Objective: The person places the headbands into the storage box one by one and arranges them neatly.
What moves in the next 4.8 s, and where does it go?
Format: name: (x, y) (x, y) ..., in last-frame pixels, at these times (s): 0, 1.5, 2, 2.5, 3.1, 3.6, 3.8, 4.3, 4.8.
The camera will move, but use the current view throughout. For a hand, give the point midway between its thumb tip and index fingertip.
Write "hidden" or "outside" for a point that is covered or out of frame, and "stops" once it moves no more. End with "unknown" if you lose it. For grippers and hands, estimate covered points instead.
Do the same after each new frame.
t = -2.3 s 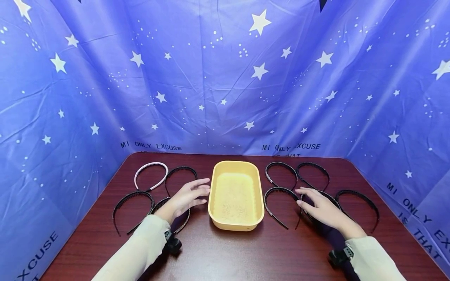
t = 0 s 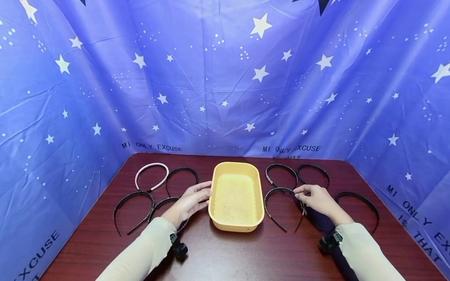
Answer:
black toothed headband: (283, 206) (281, 190) (272, 186) (260, 181) (250, 178) (241, 178) (238, 176) (235, 179) (234, 181)
right hand: (299, 195) (297, 179) (290, 176) (277, 173) (266, 170) (259, 170) (256, 169) (252, 171) (251, 173)

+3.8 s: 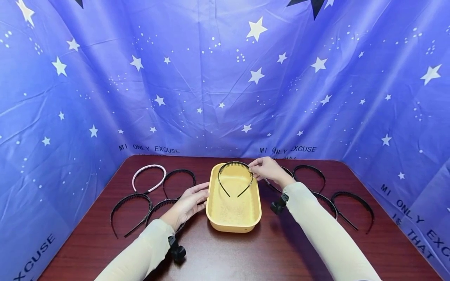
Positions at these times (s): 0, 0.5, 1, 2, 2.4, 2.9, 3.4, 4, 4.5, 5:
black toothed headband: (236, 177) (233, 180) (231, 182) (230, 191) (229, 193) (230, 194) stops
right hand: (253, 170) (249, 172) (248, 174) (246, 182) (246, 184) (247, 184) (247, 184) (246, 184) (245, 181) (252, 178)

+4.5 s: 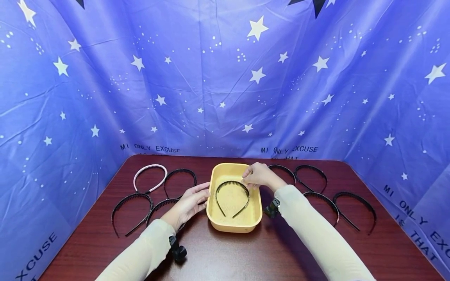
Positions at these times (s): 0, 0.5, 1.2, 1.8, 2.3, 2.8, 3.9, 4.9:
right hand: (246, 181) (252, 178) (267, 178) (285, 182) (302, 189) (318, 193) (339, 201) (335, 204)

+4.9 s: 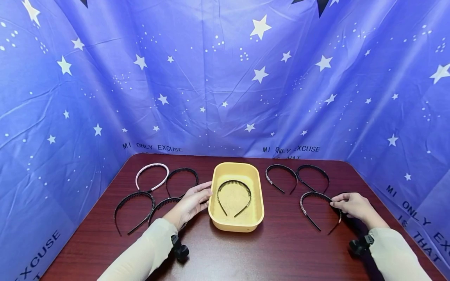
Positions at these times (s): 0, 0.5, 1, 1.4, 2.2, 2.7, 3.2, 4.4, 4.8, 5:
black toothed headband with pink decorations: (321, 209) (321, 210) (321, 212) (321, 211) (314, 206) (307, 200) (300, 196) (280, 188) (274, 187) (273, 187)
right hand: (337, 204) (337, 203) (337, 202) (336, 201) (330, 198) (323, 194) (316, 189) (295, 179) (291, 179) (288, 179)

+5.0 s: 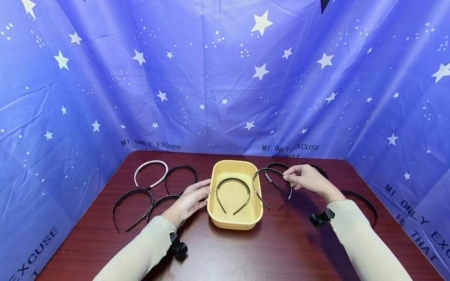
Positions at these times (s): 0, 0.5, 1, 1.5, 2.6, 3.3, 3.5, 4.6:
black toothed headband with pink decorations: (272, 186) (262, 187) (254, 188) (245, 187) (235, 188) (233, 190) stops
right hand: (288, 177) (279, 179) (271, 180) (262, 179) (252, 178) (250, 179) stops

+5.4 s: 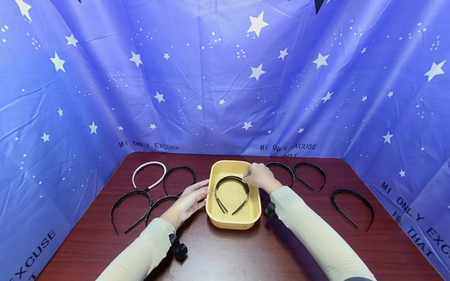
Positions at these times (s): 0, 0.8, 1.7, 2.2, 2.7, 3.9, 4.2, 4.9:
right hand: (246, 181) (246, 182) (248, 180) (254, 176) (268, 174) (322, 171) (334, 174) (355, 184)

